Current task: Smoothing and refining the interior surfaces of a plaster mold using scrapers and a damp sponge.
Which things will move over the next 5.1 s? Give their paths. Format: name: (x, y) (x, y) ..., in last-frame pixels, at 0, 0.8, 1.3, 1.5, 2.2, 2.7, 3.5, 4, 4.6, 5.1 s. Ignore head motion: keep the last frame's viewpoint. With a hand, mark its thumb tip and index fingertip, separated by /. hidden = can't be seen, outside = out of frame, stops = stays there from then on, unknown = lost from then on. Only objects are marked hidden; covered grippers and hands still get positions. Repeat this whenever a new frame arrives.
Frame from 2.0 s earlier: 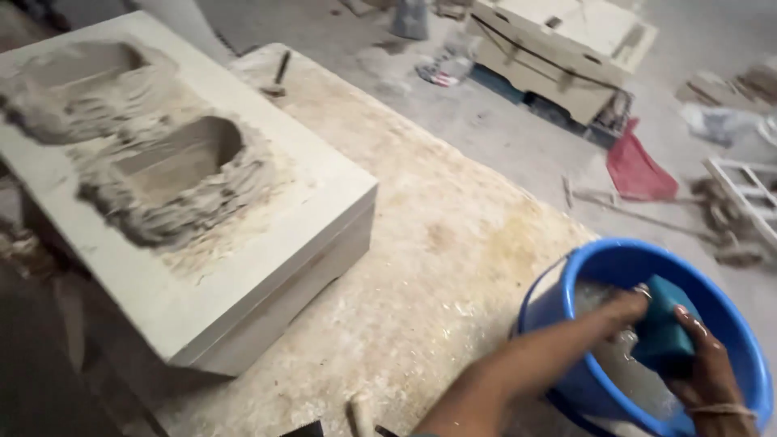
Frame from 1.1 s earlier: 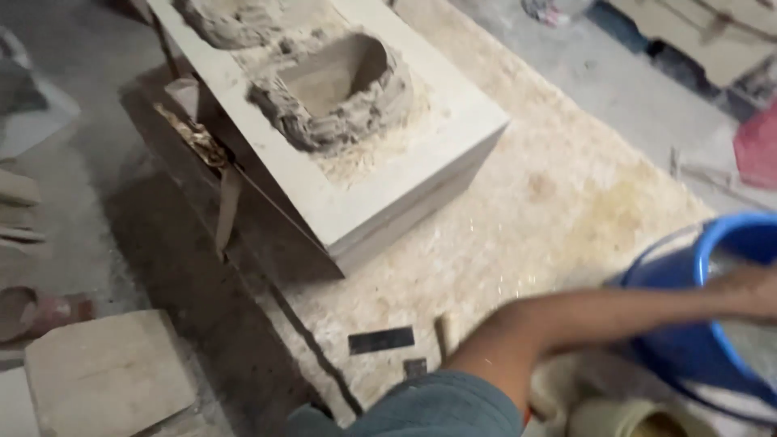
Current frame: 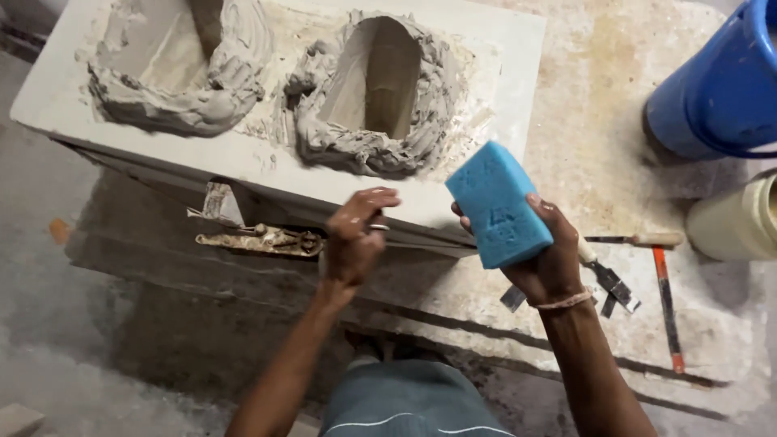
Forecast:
blue sponge: (498, 206) (375, 87) (353, 78) (363, 76) (364, 69) (395, 152) (383, 152) (381, 125) (378, 117) (367, 134)
left hand: (377, 213)/(397, 200) (307, 157)/(309, 148) (298, 151)/(311, 153) (299, 148)/(313, 150) (301, 156)/(310, 155) (298, 157)/(311, 151) stops
right hand: (538, 194)/(487, 180) (379, 77)/(382, 72) (359, 82)/(355, 86) (372, 65)/(372, 78) (380, 72)/(386, 85) (380, 139)/(384, 141) (373, 129)/(388, 132) (376, 112)/(388, 118) (374, 105)/(375, 113) (364, 118)/(368, 125)

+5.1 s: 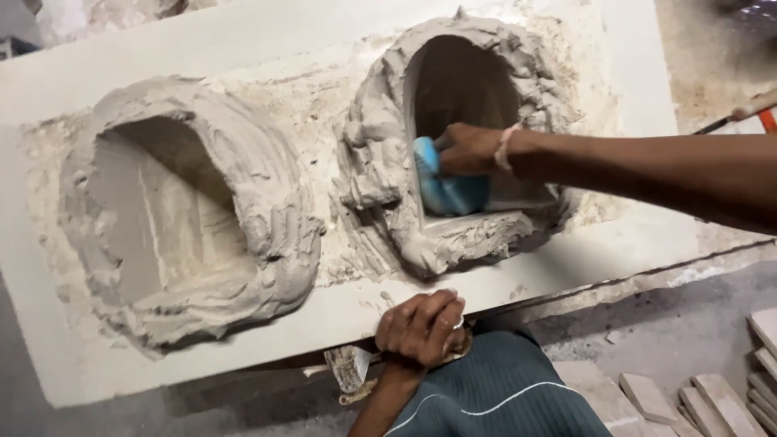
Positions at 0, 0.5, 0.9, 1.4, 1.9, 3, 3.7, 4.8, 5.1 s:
blue sponge: (447, 182) (453, 179) (503, 188) (535, 161) (440, 132) (449, 139) (486, 92) (524, 91) (527, 172)
left hand: (451, 315)/(460, 294) (455, 319)/(462, 297) (457, 284)/(444, 237) (525, 287)/(513, 245) (474, 301)/(474, 293) (481, 318)/(489, 312) (474, 308)/(476, 302) (469, 309)/(467, 299) (469, 311)/(473, 302)
right hand: (438, 166)/(436, 165) (445, 162)/(441, 163) (539, 176)/(494, 156) (532, 180)/(526, 101) (457, 116)/(447, 129) (448, 137)/(452, 134) (462, 133)/(466, 115) (499, 156)/(495, 137) (510, 157)/(519, 149)

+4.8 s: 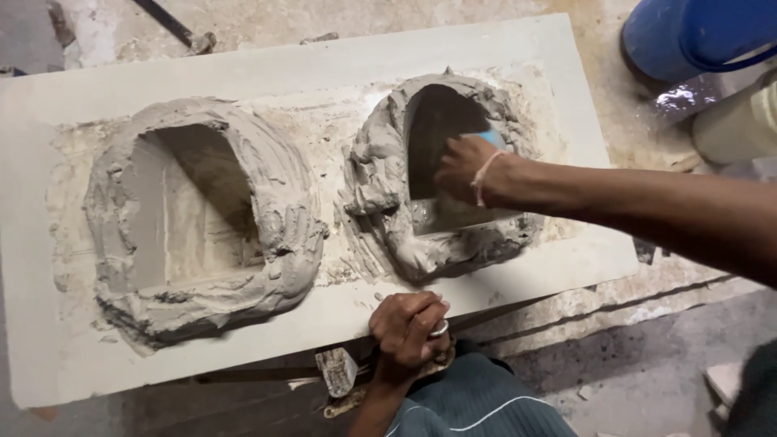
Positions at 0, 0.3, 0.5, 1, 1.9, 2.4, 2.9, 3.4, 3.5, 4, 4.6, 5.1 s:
blue sponge: (484, 142) (490, 200) (481, 203) (465, 207) (464, 207) (453, 174) (447, 153) (443, 167) (452, 171) (455, 139) (422, 155) (429, 206)
right hand: (468, 192)/(464, 178) (475, 188)/(482, 182) (464, 202)/(481, 200) (439, 204)/(446, 207) (453, 189)/(453, 205) (418, 184)/(422, 186) (435, 204)/(433, 198) (435, 208)/(434, 203) (444, 214)/(442, 210) (453, 192)/(432, 186) (442, 174)/(460, 173) (421, 179)/(424, 176)

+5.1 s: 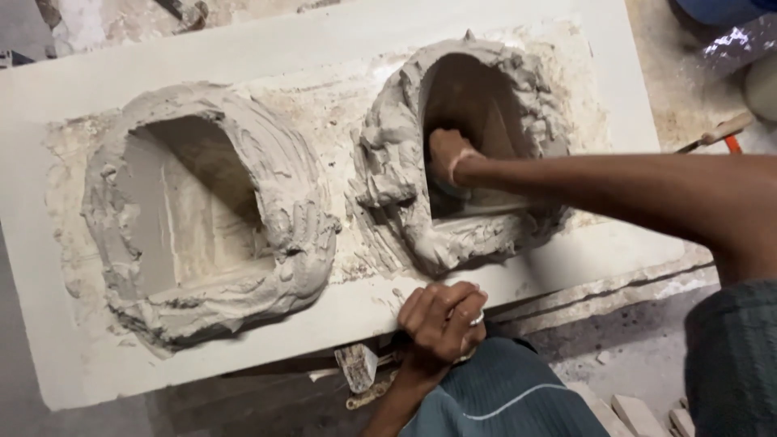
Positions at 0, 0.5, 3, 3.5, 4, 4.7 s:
blue sponge: (447, 185) (433, 160) outside outside outside (483, 97)
right hand: (438, 155)/(441, 151) (440, 140)/(443, 139) outside outside outside (492, 121)/(488, 90)

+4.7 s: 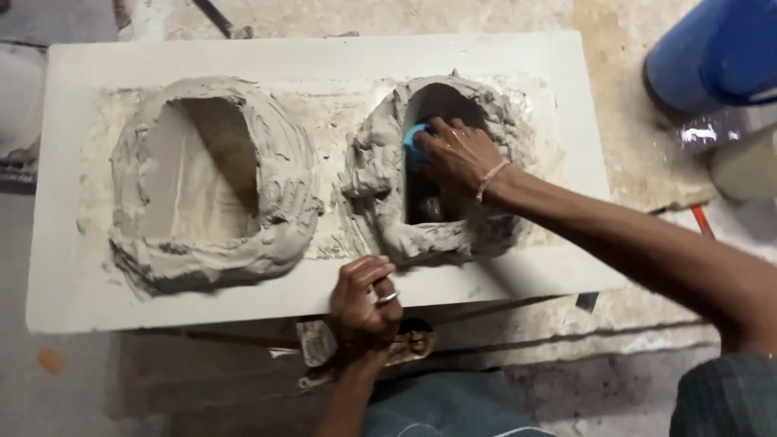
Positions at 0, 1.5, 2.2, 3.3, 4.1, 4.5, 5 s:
blue sponge: (418, 143) hidden (414, 202) hidden (438, 152) (480, 197) (464, 186)
left hand: (379, 278)/(385, 264) (365, 265)/(368, 260) (373, 259)/(371, 262) (373, 273)/(375, 268) (376, 270)/(381, 266) (376, 274)/(379, 268) (380, 278)/(384, 272)
right hand: (425, 165)/(423, 138) (423, 196)/(423, 189) (411, 184)/(422, 188) (426, 212)/(424, 210) (453, 164)/(462, 159) (451, 196)/(460, 199) (431, 185)/(446, 192)

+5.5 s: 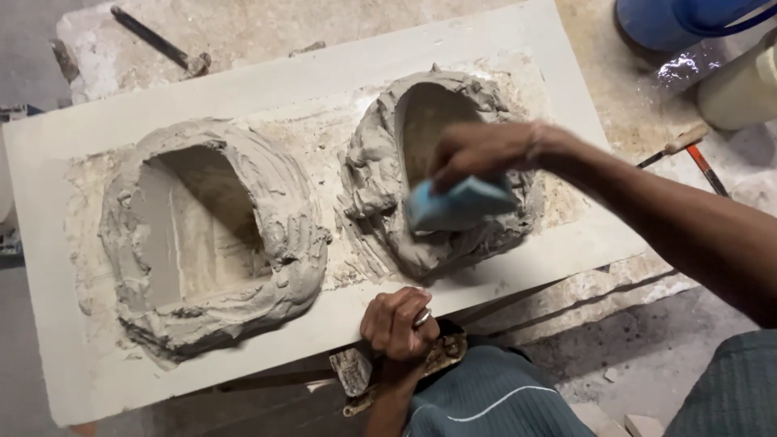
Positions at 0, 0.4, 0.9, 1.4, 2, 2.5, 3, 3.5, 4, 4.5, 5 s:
blue sponge: (456, 204) (430, 163) (344, 167) (215, 151) (267, 242) (275, 158) (293, 238) (294, 246) (293, 262) (299, 263) (183, 235)
left hand: (427, 304)/(423, 296) (430, 305)/(428, 296) (268, 358)/(275, 346) (204, 359)/(208, 349) (195, 361)/(200, 352) (207, 348)/(212, 339) (212, 342)/(208, 332) (192, 369)/(198, 359) (167, 388)/(185, 371) (191, 371)/(194, 367) (206, 388)/(211, 373)
right hand: (443, 188)/(444, 194) (431, 149)/(435, 150) (347, 172)/(337, 128) (240, 181)/(213, 178) (291, 231)/(277, 217) (280, 177)/(257, 177) (253, 250)/(262, 237) (285, 233)/(288, 221) (271, 239)/(280, 233) (273, 246)/(279, 233) (165, 215)/(207, 220)

